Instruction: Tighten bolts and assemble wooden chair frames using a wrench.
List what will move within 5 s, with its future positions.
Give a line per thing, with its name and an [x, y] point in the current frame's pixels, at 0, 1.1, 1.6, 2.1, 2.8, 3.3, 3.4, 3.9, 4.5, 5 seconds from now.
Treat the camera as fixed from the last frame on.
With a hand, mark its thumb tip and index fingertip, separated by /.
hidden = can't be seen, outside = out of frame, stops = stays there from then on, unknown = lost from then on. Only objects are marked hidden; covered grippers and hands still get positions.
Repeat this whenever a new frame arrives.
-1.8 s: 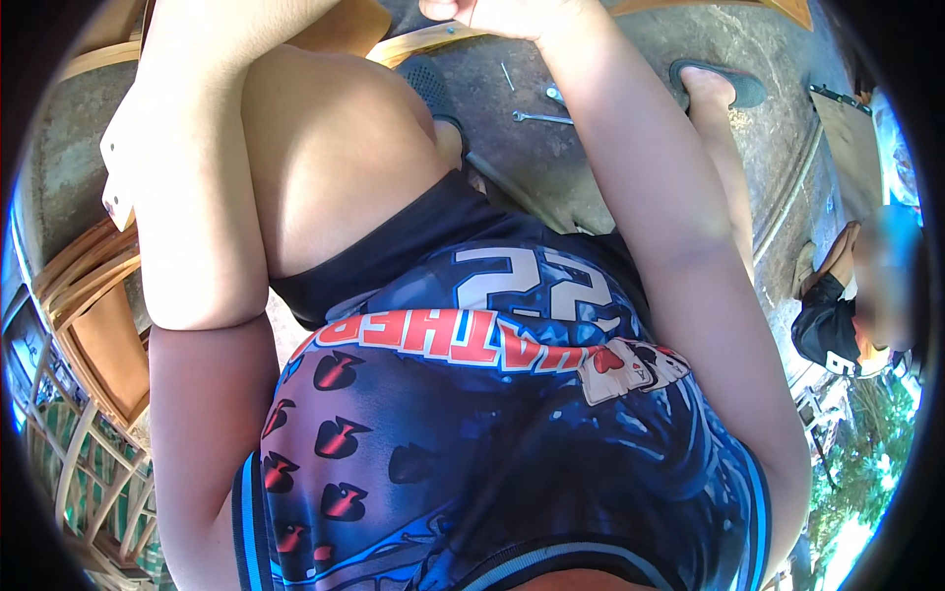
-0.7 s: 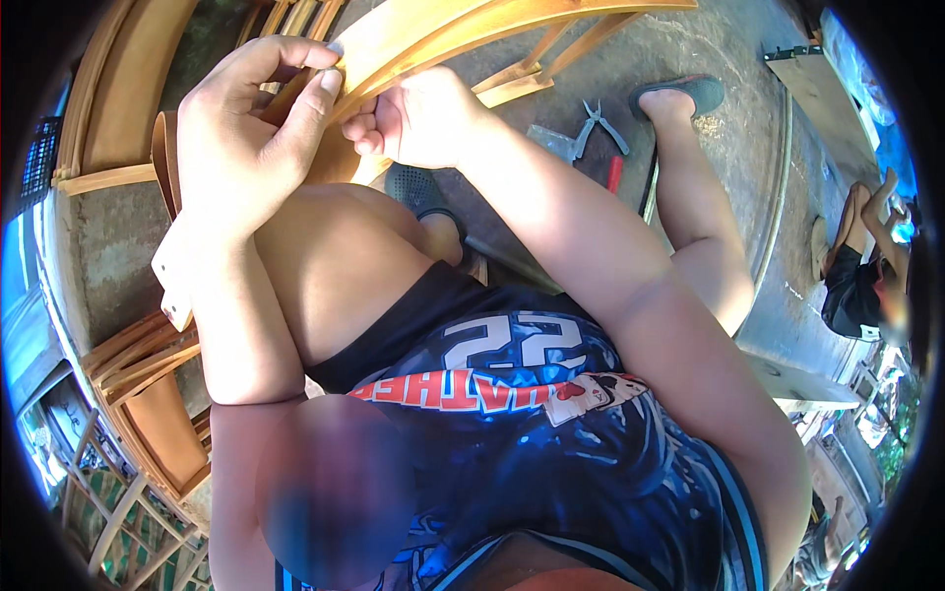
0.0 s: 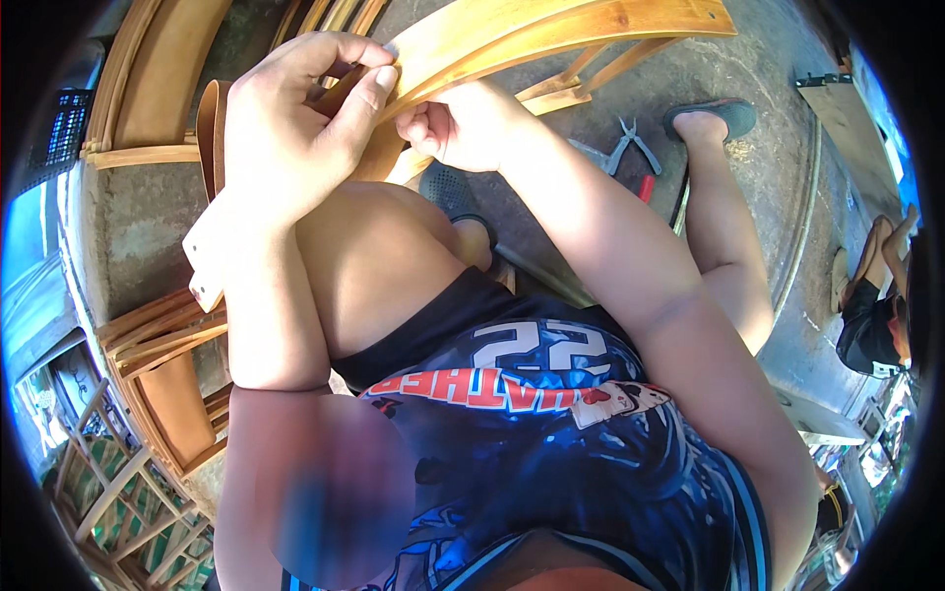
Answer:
wooden folding chair frame: [436, 62] [462, 40] [465, 36] [462, 39] [464, 21] [481, 17] [479, 16] [474, 16] [466, 19] [441, 46]
left hand: [382, 70]/[378, 58] [322, 79]/[333, 71] [329, 82]/[336, 74] [341, 95]/[347, 85] [322, 86]/[332, 74] [329, 81]/[335, 70] [328, 83]/[334, 69] [326, 83]/[333, 69] [322, 81]/[328, 65] [366, 73]/[365, 59]
right hand: [425, 73]/[387, 84] [367, 94]/[348, 101] [375, 94]/[353, 97] [382, 101]/[359, 99] [362, 106]/[341, 92] [368, 88]/[350, 67] [369, 90]/[353, 62] [358, 95]/[346, 98] [362, 86]/[344, 64] [413, 71]/[381, 75]

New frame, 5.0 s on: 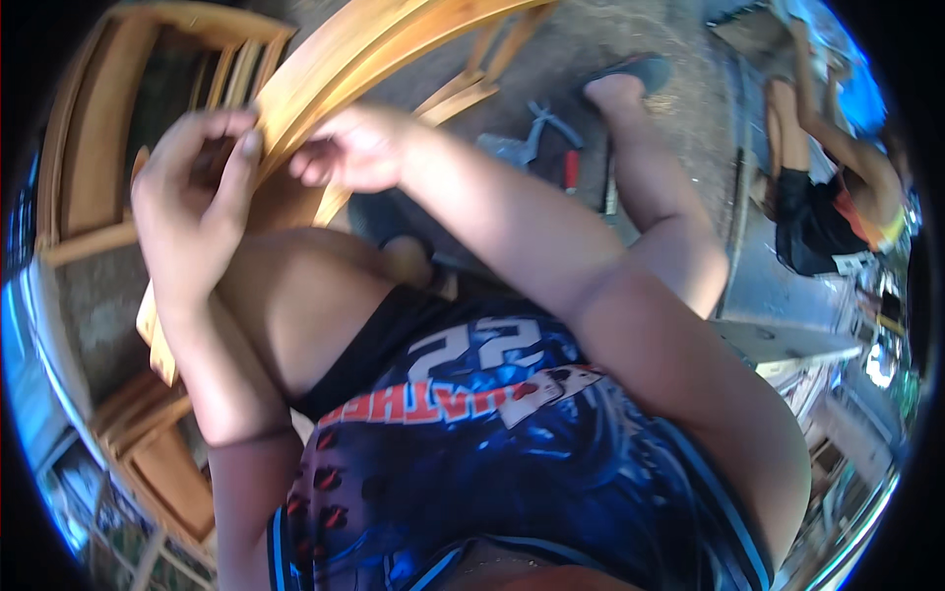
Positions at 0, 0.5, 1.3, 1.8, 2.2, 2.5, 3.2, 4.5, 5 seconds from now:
wooden folding chair frame: [313, 86] [294, 115] [273, 111] [269, 116] [260, 124] [282, 120] [300, 99] [258, 73] [268, 65]
small silver wrench: hidden [505, 192] [505, 192] [473, 203] [468, 191] [353, 162] [321, 163] [495, 209] [495, 209]
round-headed metal bolt: hidden hidden hidden hidden [223, 136] [262, 105] [249, 49] hidden hidden
left hand: [246, 134]/[243, 122] [248, 130]/[245, 109] [211, 152]/[211, 134] [215, 144]/[211, 124] [213, 128]/[222, 113] [238, 151]/[247, 113] [256, 146]/[259, 108] [217, 133]/[202, 87] [200, 164]/[167, 122]
right hand: [295, 117]/[268, 128] [437, 228]/[447, 225] [460, 195]/[455, 192] [488, 200]/[480, 195] [479, 201]/[481, 201] [361, 175]/[354, 172] [323, 183]/[316, 163] [501, 169]/[501, 165] [479, 77]/[480, 77]

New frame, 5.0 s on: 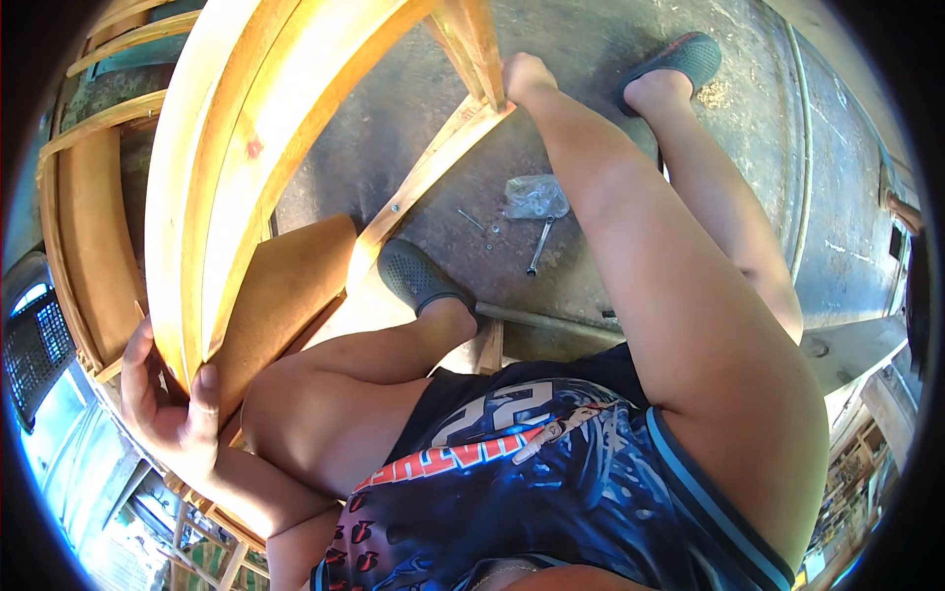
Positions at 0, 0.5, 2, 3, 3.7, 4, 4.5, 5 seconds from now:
wooden folding chair frame: [222, 207] [239, 233] [209, 290] [204, 284] [201, 282] [198, 281] [220, 309] [298, 349]
left hand: [203, 366]/[151, 318] [214, 379]/[163, 325] [213, 323]/[171, 273] [203, 317]/[164, 270] [199, 323]/[160, 276] [198, 323]/[160, 274] [231, 338]/[173, 290] [319, 393]/[259, 347]
right hand: [497, 86]/[499, 84] [469, 67]/[477, 68] [558, 186]/[576, 167] [545, 225]/[537, 210] [539, 188]/[544, 184] [545, 189]/[546, 182] [521, 189]/[523, 184] [390, 316]/[385, 307]

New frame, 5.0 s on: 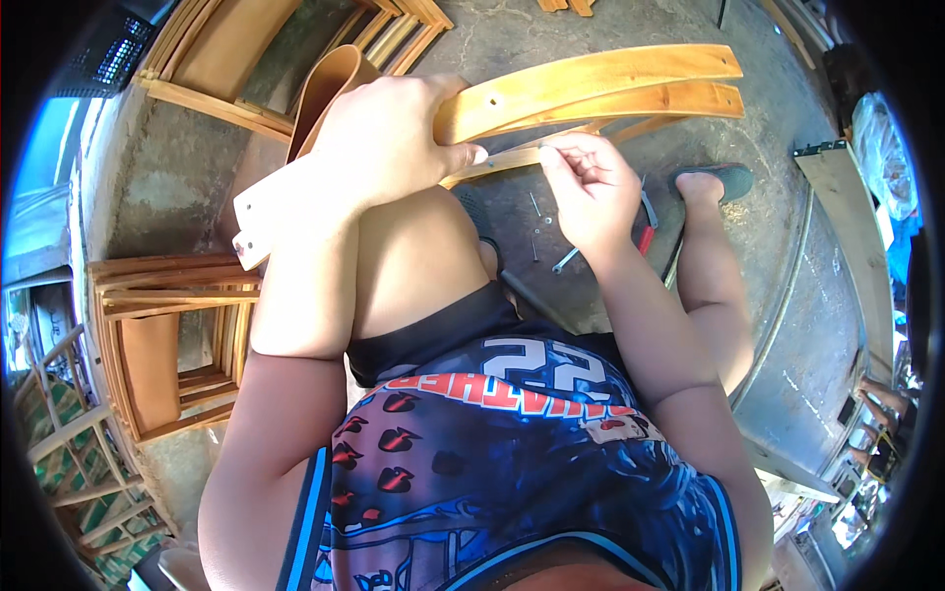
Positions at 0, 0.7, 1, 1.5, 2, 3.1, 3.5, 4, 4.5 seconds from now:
wooden folding chair frame: [495, 112] [512, 95] [499, 102] [487, 105] stops
flat metal washer: [540, 146] [519, 131] [502, 125] [506, 123] [495, 124] [492, 120] [505, 125] stops
left hand: [466, 156]/[454, 97] [476, 129]/[460, 76] [482, 124]/[467, 75] [466, 126]/[447, 96] [468, 127]/[449, 101] [465, 125]/[447, 96] [479, 132]/[452, 102] [475, 147]/[446, 94] [476, 145]/[451, 89]
right hand: [542, 154]/[550, 143] [527, 146]/[528, 125] [520, 138]/[517, 126] [527, 137]/[528, 123] [501, 172]/[498, 139] [521, 159]/[491, 135] [536, 142]/[527, 127] [525, 147]/[519, 133] [519, 141]/[517, 122]

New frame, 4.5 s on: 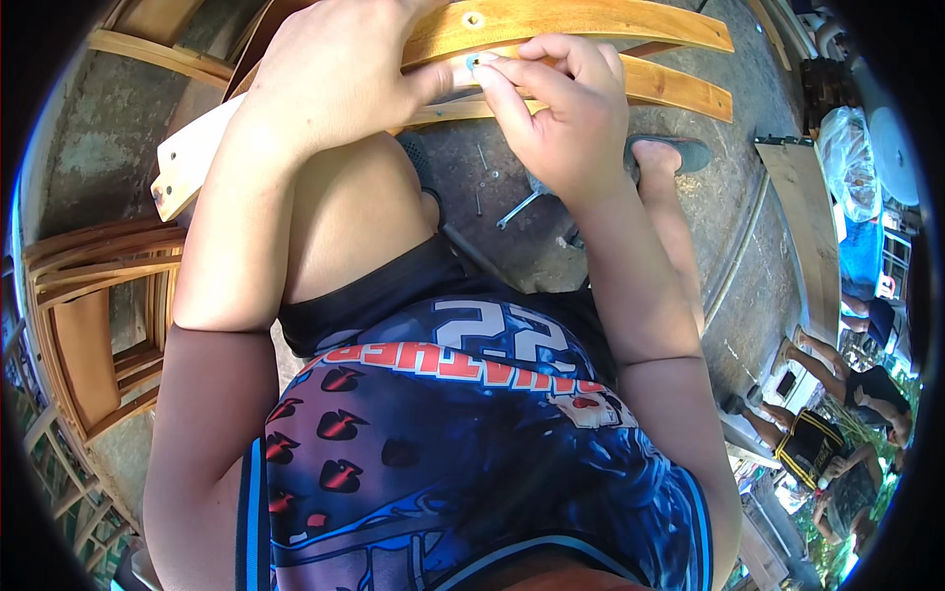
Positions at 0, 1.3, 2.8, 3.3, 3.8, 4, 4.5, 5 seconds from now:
wooden folding chair frame: [465, 37] [458, 24] [489, 122] [491, 114] [439, 71] [439, 85] [453, 90] [453, 96]
round-headed metal bolt: [477, 201] [477, 201] [477, 201] [477, 201] [477, 201] [473, 200] [455, 195] [476, 33]
left hand: [443, 81]/[421, 19] [442, 43]/[413, 23] [462, 162]/[426, 152] [465, 144]/[422, 142] [418, 81]/[397, 99] [416, 92]/[395, 109] [454, 118]/[400, 122] [438, 132]/[417, 121]
right hand: [488, 83]/[491, 62] [475, 60]/[476, 48] [499, 162]/[502, 153] [513, 161]/[527, 149] [511, 203]/[510, 200] [472, 222]/[470, 221] [485, 231]/[473, 219] [513, 83]/[505, 73]

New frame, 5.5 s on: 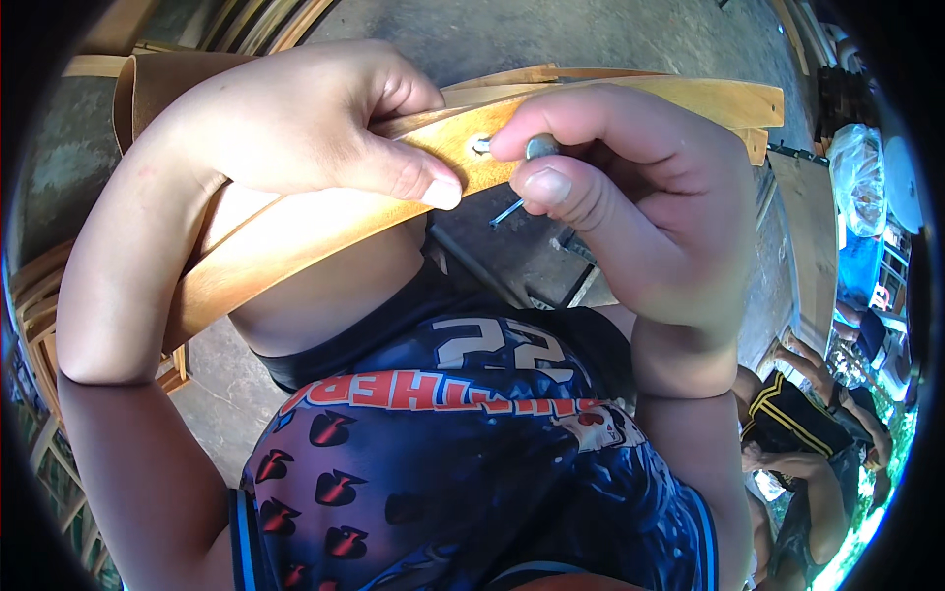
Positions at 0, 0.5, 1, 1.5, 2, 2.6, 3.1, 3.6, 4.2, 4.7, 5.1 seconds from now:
wooden folding chair frame: [461, 136] [434, 145] [442, 161] [304, 24] outside outside outside outside outside outside [81, 513]
round-headed metal bolt: [529, 146] [480, 172] [464, 180] hidden hidden hidden hidden hidden hidden hidden hidden
left hand: [420, 207]/[413, 162] [434, 214]/[417, 184] [429, 190]/[415, 171] outside outside outside outside outside outside unknown
right hand: [518, 181]/[507, 147] [534, 155]/[527, 120] [471, 169]/[500, 133] outside [551, 44]/[553, 41] [474, 178]/[476, 172] [462, 188]/[459, 184] [452, 176]/[456, 172] [527, 133]/[523, 125] [614, 109]/[614, 98] [845, 227]/[851, 192]

